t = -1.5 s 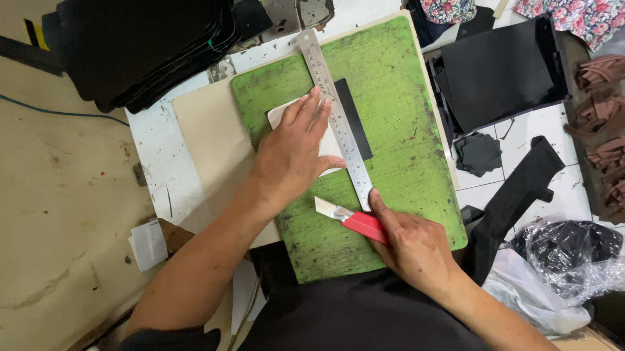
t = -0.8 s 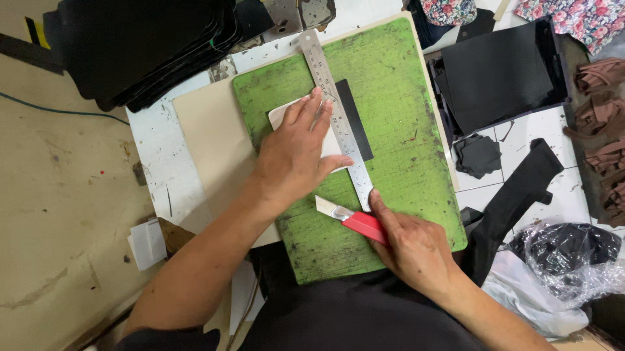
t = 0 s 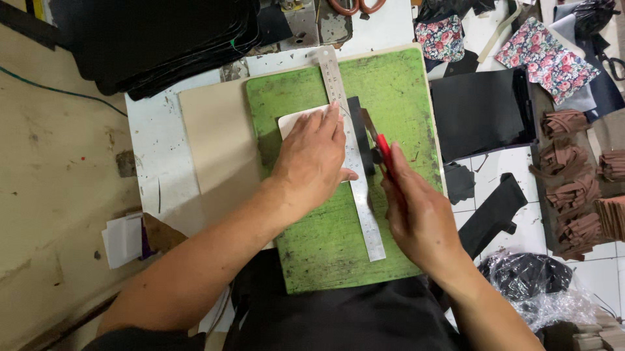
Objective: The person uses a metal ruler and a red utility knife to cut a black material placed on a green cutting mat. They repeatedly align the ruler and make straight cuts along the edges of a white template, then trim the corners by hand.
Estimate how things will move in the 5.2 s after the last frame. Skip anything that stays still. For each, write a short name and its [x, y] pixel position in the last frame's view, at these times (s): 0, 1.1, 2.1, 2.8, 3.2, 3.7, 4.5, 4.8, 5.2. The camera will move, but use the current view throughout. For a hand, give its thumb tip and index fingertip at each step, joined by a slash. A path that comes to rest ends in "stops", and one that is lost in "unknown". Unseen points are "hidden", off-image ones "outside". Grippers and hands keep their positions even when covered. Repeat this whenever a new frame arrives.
red utility knife: [383, 148] [365, 224] [363, 223] [362, 223] [368, 221] [372, 135] [375, 193] [390, 210] [363, 112]
metal ruler: [352, 154] [351, 134] [351, 135] [350, 133] [352, 131] [350, 154] [352, 149] [351, 152] [351, 157]
right hand: [382, 184]/[385, 146] [369, 242]/[378, 213] [370, 239]/[377, 213] [370, 240]/[378, 213] [374, 240]/[381, 213] [377, 179]/[378, 135] [396, 265]/[381, 197] [416, 280]/[398, 213] [373, 156]/[368, 110]

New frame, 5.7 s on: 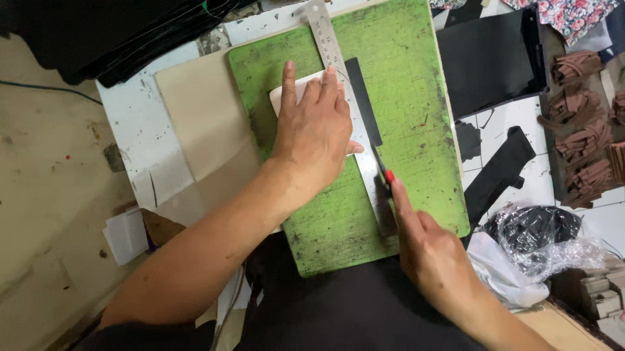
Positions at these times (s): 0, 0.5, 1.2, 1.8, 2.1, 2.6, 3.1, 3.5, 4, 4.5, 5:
red utility knife: [389, 177] [371, 76] [402, 181] [365, 95] [413, 137] [382, 57] [352, 29] [553, 44] [546, 100] [384, 164] [468, 116]
metal ruler: [354, 119] [355, 128] [361, 123] [359, 128] [358, 129] [360, 133] [360, 134] [363, 133] [363, 133] [354, 139] [391, 79]
narrow black material strip: [364, 101] [364, 101] [364, 101] [364, 101] [364, 101] [360, 89] [348, 59] [486, 106] hidden hidden hidden
left hand: [364, 151]/[338, 85] [361, 152]/[340, 88] [361, 152]/[339, 88] [359, 152]/[341, 89] [363, 150]/[338, 84] [357, 150]/[337, 87] [357, 154]/[335, 90] [360, 153]/[338, 87] [360, 154]/[338, 88] [357, 157]/[335, 88] [352, 156]/[331, 94]
right hand: [413, 240]/[397, 183] [392, 132]/[380, 80] [430, 243]/[408, 183] [376, 155]/[367, 95] [419, 177]/[418, 128] [368, 119]/[385, 96] [350, 86]/[364, 62] [488, 82]/[522, 69] [497, 113]/[513, 117] [366, 192]/[397, 171] [424, 144]/[442, 133]

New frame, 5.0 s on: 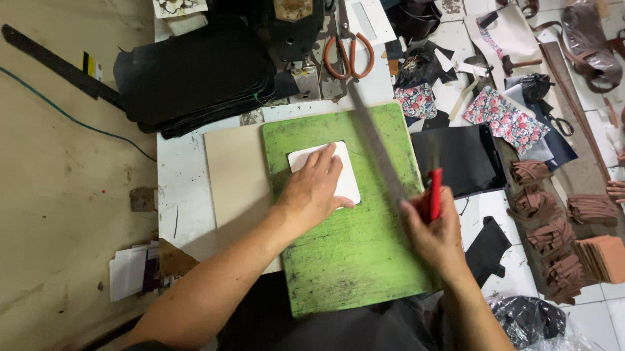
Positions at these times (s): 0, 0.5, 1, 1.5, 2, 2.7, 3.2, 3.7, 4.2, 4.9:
red utility knife: [435, 185] [383, 39] [363, 41] [429, 68] [398, 65] [365, 30] [422, 67] [484, 279] [498, 259] [499, 141]
metal ruler: [379, 151] [353, 40] [352, 37] [352, 47] [352, 47] [334, 33] [341, 52] stops
green cutting mat: [347, 208] [347, 208] [347, 208] [347, 208] [347, 208] [347, 208] [347, 208] [355, 204] [360, 205] [355, 199]
white square template: [324, 177] [314, 178] [310, 178] [311, 181] [321, 187] [310, 179] [312, 179] [347, 196] stops
left hand: [349, 208]/[337, 161] [351, 207]/[335, 162] [347, 199]/[334, 161] [343, 197]/[336, 161] [343, 200]/[336, 163] [342, 200]/[335, 163] [342, 199]/[336, 167] [305, 134]/[302, 115] [287, 136]/[286, 123] [266, 235]/[251, 215]
right hand: [404, 204]/[417, 197] [365, 69]/[378, 62] [357, 74]/[367, 65] [408, 94]/[426, 83] [375, 99]/[397, 84] [341, 64]/[356, 54] [389, 93]/[410, 75] [450, 281]/[460, 283] [454, 261]/[467, 264] [460, 158]/[480, 160]

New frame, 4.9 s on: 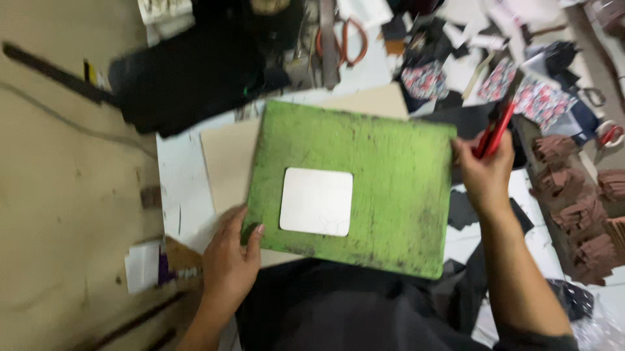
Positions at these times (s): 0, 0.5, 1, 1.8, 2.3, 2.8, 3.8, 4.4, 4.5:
red utility knife: [499, 119] [435, 76] [429, 164] [369, 190] [366, 192] [365, 192] [378, 204] [376, 199] [375, 195]
green cutting mat: [352, 187] [335, 187] stops
white square template: [316, 202] [316, 202] [278, 173] [275, 168] [276, 169] [277, 170] [281, 165] [277, 168] [277, 170]
left hand: [259, 229]/[245, 209] [272, 269]/[250, 243] [337, 222]/[321, 192] [326, 216]/[324, 200] [321, 215]/[326, 205] stops
right hand: [458, 139]/[479, 140] [408, 103]/[423, 92] [418, 179]/[419, 170] [392, 201]/[365, 184] [396, 197]/[361, 186] [400, 198]/[359, 185] [416, 214]/[369, 201] [412, 213]/[367, 196] [409, 211]/[369, 187]

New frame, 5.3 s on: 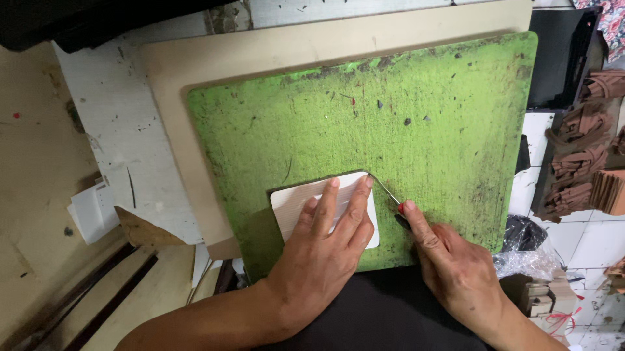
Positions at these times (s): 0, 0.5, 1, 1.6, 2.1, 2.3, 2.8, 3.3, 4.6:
red utility knife: [401, 209] [400, 209] [399, 209] [404, 209] [409, 206] [407, 204] [407, 205] [405, 204] [424, 187]
right hand: [420, 243]/[409, 210] [421, 243]/[407, 211] [422, 244]/[405, 211] [429, 250]/[412, 211] [438, 239]/[416, 205] [437, 239]/[415, 205] [433, 237]/[414, 203] [433, 237]/[413, 203] [462, 201]/[413, 180]

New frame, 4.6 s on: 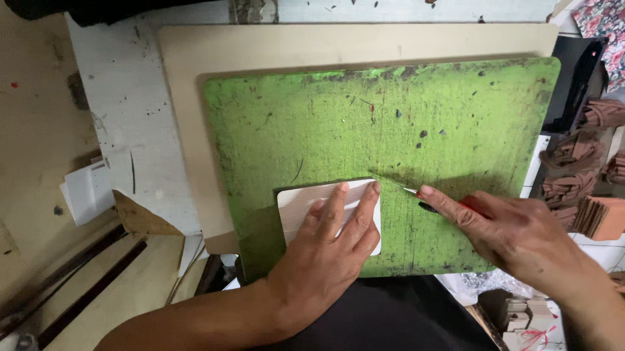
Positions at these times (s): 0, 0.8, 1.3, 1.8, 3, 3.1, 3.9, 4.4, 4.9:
red utility knife: [435, 200] [434, 198] [434, 196] [435, 201] [433, 211] [434, 209] [504, 216] [490, 271] [572, 245]
green cutting mat: [376, 171] [376, 171] [376, 171] [376, 171] [376, 171] [376, 171] [376, 171] [385, 180] [397, 183]
white square template: [329, 221] [327, 221] [327, 220] [332, 218] [339, 218] [339, 219] [339, 225] [361, 250] [361, 250]
left hand: [360, 232]/[365, 223] [359, 232]/[362, 223] [358, 230]/[363, 220] [358, 230]/[365, 217] [362, 231]/[369, 218] [361, 230]/[369, 219] [371, 243]/[371, 209] [285, 126]/[273, 74] [274, 170]/[257, 129]
right hand: [470, 218]/[425, 192] [502, 212]/[421, 188] [505, 193]/[418, 188] [466, 234]/[442, 196] [472, 237]/[424, 201] [460, 238]/[424, 200] [481, 241]/[517, 197] [459, 272]/[466, 279] [522, 243]/[527, 256]

